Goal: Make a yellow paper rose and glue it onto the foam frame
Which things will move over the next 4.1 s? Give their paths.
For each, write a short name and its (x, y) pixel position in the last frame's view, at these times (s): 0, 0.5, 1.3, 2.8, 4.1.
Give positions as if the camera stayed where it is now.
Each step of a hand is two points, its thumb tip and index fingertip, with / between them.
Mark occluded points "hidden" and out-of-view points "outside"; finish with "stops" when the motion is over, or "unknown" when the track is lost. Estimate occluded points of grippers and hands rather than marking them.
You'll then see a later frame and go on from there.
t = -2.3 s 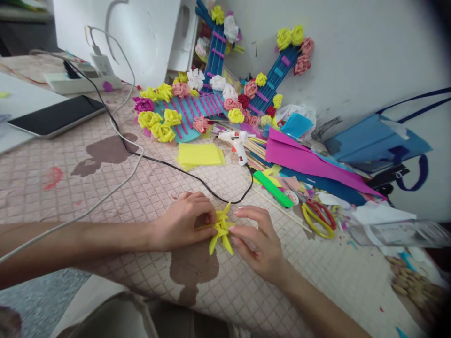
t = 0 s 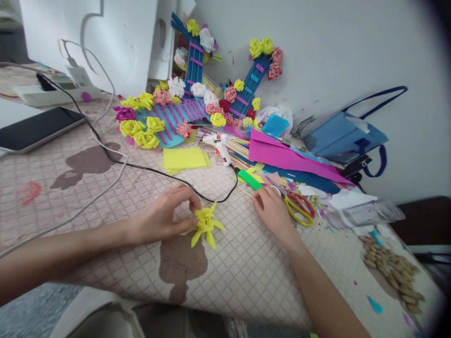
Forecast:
wooden skewer: (265, 204) (260, 205) (230, 218) (232, 230) (233, 236)
left hand: (196, 218)/(197, 213) (197, 204)/(202, 207) (197, 201)/(201, 203) (200, 247)/(206, 231) (199, 234)/(197, 239)
right hand: (256, 199)/(255, 201) (255, 204)/(252, 205) (215, 224)/(219, 225) (222, 235)/(220, 231) (216, 241)/(214, 239)

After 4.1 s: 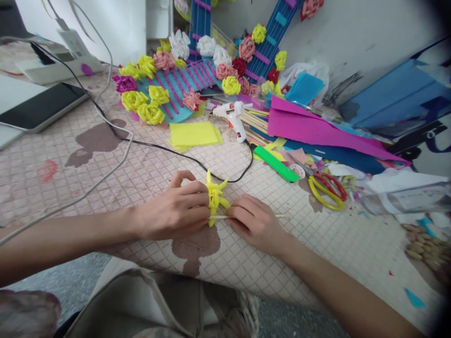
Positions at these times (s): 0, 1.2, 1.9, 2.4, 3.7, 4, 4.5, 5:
right hand: (229, 221)/(227, 219) (219, 222)/(216, 222) (216, 222)/(215, 223) (217, 221)/(216, 220) (221, 221)/(214, 219) (219, 220)/(214, 215) (221, 217)/(217, 217) (222, 215)/(220, 216)

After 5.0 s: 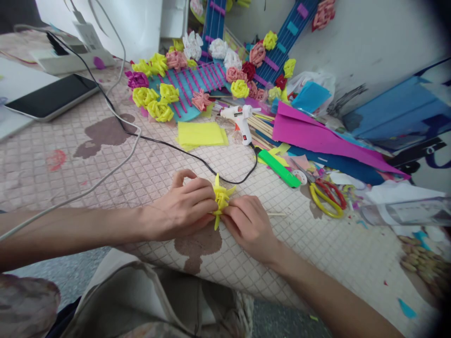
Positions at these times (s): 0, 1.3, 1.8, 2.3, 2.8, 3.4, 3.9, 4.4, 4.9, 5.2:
wooden skewer: (248, 213) (250, 211) (250, 211) (252, 210) (250, 212) (250, 212) (251, 212) (263, 212) (296, 209) (292, 196)
right hand: (226, 215)/(223, 216) (221, 224)/(215, 225) (224, 224)/(217, 223) (226, 212)/(225, 214) (227, 211)/(223, 210) (226, 210)/(224, 213) (223, 225)/(217, 226) (242, 213)/(241, 212) (289, 207)/(286, 207) (286, 193)/(286, 190)

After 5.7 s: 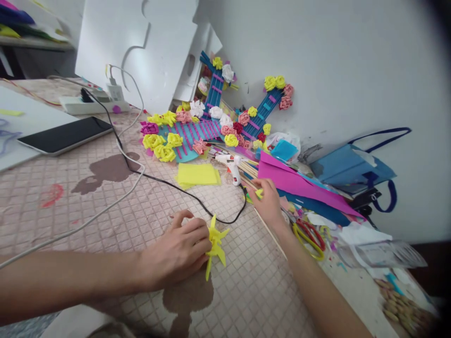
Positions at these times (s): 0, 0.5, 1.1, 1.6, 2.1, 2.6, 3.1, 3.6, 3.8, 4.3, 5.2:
yellow paper flower: (214, 242) (215, 240) (215, 242) (216, 243) (216, 243) (216, 243) (217, 240) (216, 234) stops
white hot glue gun: (231, 164) (238, 158) (272, 241) (258, 253) (254, 255) (255, 255) (262, 253) (266, 223) (257, 195) (229, 162) (233, 167)
left hand: (210, 250)/(205, 256) (210, 250)/(206, 255) (211, 252)/(207, 257) (212, 254)/(210, 259) (213, 256)/(212, 259) (213, 254)/(210, 258) (212, 250)/(208, 250) (212, 244)/(208, 243) (212, 244)/(208, 243) (210, 244)/(209, 242) (211, 242)/(210, 238)
right hand: (250, 188)/(251, 183) (232, 168)/(234, 169) (263, 250)/(264, 249) (258, 260)/(258, 260) (255, 261)/(257, 261) (255, 261)/(259, 261) (261, 260)/(260, 259) (259, 233)/(262, 231) (251, 207)/(253, 208) (226, 169)/(228, 167) (229, 254)/(220, 251)

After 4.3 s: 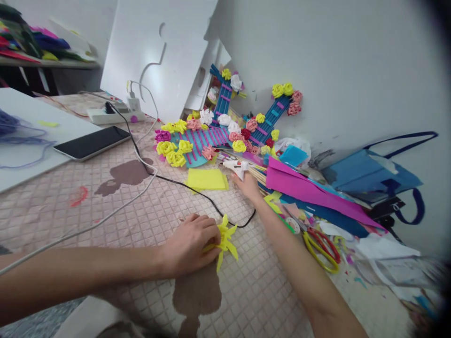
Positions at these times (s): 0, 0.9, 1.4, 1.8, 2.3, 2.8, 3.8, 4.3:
right hand: (234, 174)/(236, 172) (237, 259)/(228, 255) (235, 256)/(226, 253) (235, 257)/(226, 254) (234, 258)/(226, 253) (234, 250)/(230, 249) (235, 249)/(228, 249) (237, 246)/(233, 247)

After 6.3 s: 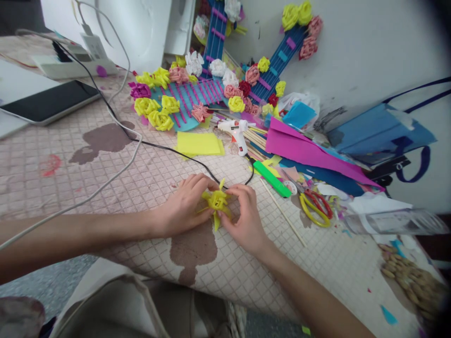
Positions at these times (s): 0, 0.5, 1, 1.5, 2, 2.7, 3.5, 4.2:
wooden skewer: (282, 212) (282, 212) (284, 212) (285, 206) (255, 205) (241, 218) (245, 219) (250, 220)
left hand: (213, 206)/(218, 194) (208, 194)/(213, 185) (211, 172)/(214, 174) (206, 174)/(206, 175) (205, 191)/(207, 193) (206, 194)/(205, 192) (210, 217)/(213, 214) (214, 223)/(218, 215)
right hand: (223, 212)/(226, 194) (250, 198)/(247, 191) (276, 196)/(277, 195) (274, 196)/(273, 198) (251, 206)/(247, 207) (237, 221)/(233, 220) (233, 221)/(230, 220) (233, 221)/(229, 223)

